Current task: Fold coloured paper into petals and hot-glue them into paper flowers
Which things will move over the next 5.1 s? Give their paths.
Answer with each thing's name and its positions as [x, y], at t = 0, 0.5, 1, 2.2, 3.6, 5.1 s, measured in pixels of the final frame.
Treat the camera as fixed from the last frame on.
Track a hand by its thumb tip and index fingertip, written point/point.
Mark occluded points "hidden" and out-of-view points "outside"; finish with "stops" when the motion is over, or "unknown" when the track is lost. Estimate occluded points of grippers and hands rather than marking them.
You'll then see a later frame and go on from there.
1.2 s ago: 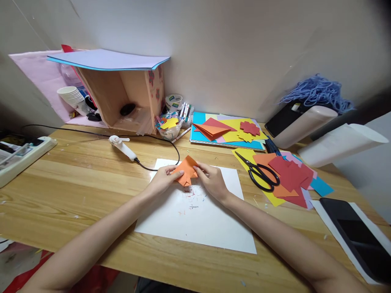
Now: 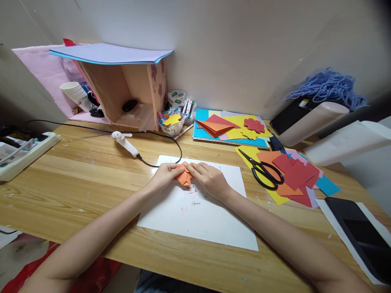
orange folded paper: [185, 175] [186, 171] [186, 172] [186, 181] [187, 184] [187, 175]
left hand: [187, 168]/[189, 171] [186, 168]/[189, 169] [187, 169]/[188, 170] [188, 176]/[184, 182] [187, 179]/[185, 184] [188, 176]/[191, 163]
right hand: [196, 173]/[186, 164] [194, 169]/[192, 173] [194, 171]/[192, 173] [192, 176]/[199, 180] [193, 172]/[201, 183] [192, 175]/[192, 185]

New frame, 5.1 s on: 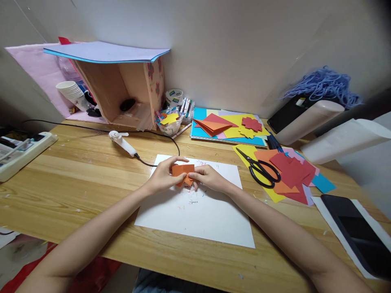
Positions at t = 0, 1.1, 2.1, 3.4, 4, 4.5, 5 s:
orange folded paper: [184, 174] [186, 181] [138, 193] [124, 165] stops
white hot glue gun: [122, 142] [122, 142] [122, 142] [145, 153] [147, 155] stops
left hand: [186, 175]/[188, 162] [189, 180]/[191, 164] [141, 179]/[141, 183] [118, 155]/[122, 155] stops
right hand: [189, 174]/[190, 184] [191, 169]/[196, 182] [193, 157]/[189, 162] [144, 161]/[148, 171] [145, 162]/[150, 175] stops

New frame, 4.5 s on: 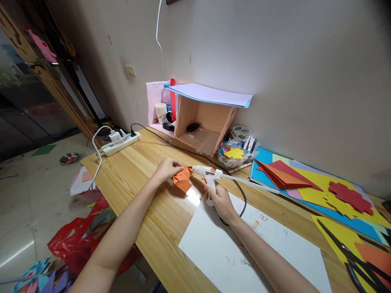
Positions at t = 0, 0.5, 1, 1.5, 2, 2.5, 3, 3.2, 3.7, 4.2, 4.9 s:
orange folded paper: [183, 179] [181, 178] [179, 176] [179, 174] [188, 190] [221, 187] [246, 204] [242, 204] [240, 206] stops
white hot glue gun: [208, 177] [209, 178] [208, 177] [208, 177] [185, 155] stops
left hand: [184, 168]/[184, 170] [183, 167]/[183, 168] [181, 166]/[182, 166] [182, 164]/[181, 164] [196, 177]/[196, 178] [216, 178]/[214, 175] [239, 194]/[236, 189] [236, 191]/[233, 191] [241, 200]/[235, 192] [243, 202]/[235, 194] [243, 206]/[236, 193]
right hand: [206, 184]/[207, 197] [206, 184]/[208, 197] [207, 183]/[207, 197] [207, 183]/[207, 194] [186, 161]/[186, 162] [245, 189]/[229, 194] [256, 214]/[249, 220] [255, 216]/[246, 221] [250, 220]/[241, 221] [247, 221]/[240, 222] [247, 222]/[239, 221]

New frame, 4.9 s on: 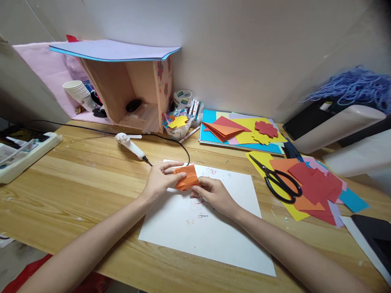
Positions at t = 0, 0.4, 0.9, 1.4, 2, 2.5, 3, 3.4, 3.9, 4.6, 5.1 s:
orange folded paper: [186, 177] [189, 187] [191, 192] [189, 193] [190, 188] [190, 187] [190, 187] [192, 187] [190, 184] [191, 185] [192, 189]
left hand: [187, 175]/[184, 165] [191, 183]/[188, 171] [195, 186]/[194, 180] [193, 184]/[193, 179] [193, 182]/[191, 182] [193, 182]/[189, 185] [193, 183]/[188, 185] [193, 183]/[189, 186] [193, 180]/[186, 185] [192, 180]/[188, 183] [193, 186]/[191, 182]
right hand: [195, 187]/[190, 189] [201, 176]/[196, 177] [197, 181]/[197, 183] [197, 184]/[199, 187] [195, 186]/[198, 188] [196, 187]/[201, 192] [197, 188]/[202, 193] [195, 188]/[198, 190] [197, 188]/[197, 190] [195, 183]/[200, 189] [196, 181]/[197, 184]

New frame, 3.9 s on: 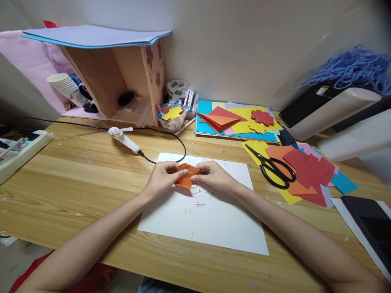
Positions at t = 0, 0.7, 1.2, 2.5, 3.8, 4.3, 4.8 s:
orange folded paper: [186, 175] [187, 176] [188, 180] [188, 183] [182, 180] [91, 186] [106, 161]
white hot glue gun: [123, 139] [123, 139] [123, 139] [123, 139] [123, 139] [123, 139] [141, 135]
left hand: [188, 171]/[182, 177] [188, 172]/[184, 174] [189, 177]/[187, 173] [189, 177]/[184, 180] [183, 168]/[182, 171] [102, 170]/[103, 174] [105, 153]/[101, 160]
right hand: [193, 179]/[193, 181] [191, 174]/[196, 180] [192, 172]/[193, 175] [196, 172]/[197, 174] [195, 164]/[190, 165] [133, 153]/[137, 143] [139, 147]/[138, 144]

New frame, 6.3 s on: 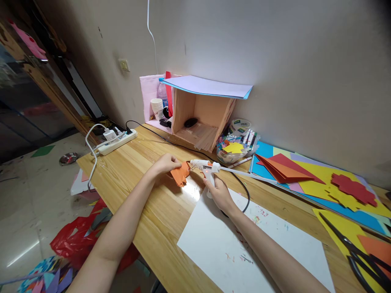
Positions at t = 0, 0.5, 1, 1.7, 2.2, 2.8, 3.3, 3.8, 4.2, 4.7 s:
orange folded paper: [180, 173] [179, 172] [177, 170] [177, 169] [185, 189] [214, 185] [223, 196] [226, 192] [223, 192] [221, 193]
white hot glue gun: [206, 169] [206, 170] [206, 170] [205, 170] [189, 151] [182, 152] stops
left hand: [180, 167]/[177, 170] [179, 166]/[177, 169] [177, 164]/[176, 167] [177, 162]/[175, 165] [194, 176]/[191, 180] [214, 173]/[210, 175] [222, 181]/[220, 183] [225, 196]/[225, 197] [223, 193]/[223, 195] [222, 193]/[221, 196]
right hand: [204, 177]/[201, 172] [205, 178]/[201, 171] [204, 178]/[200, 173] [204, 179]/[200, 176] [190, 160]/[189, 162] [221, 178]/[216, 175] [235, 194]/[231, 190] [241, 192]/[233, 183] [238, 198]/[230, 185] [236, 202]/[226, 188]

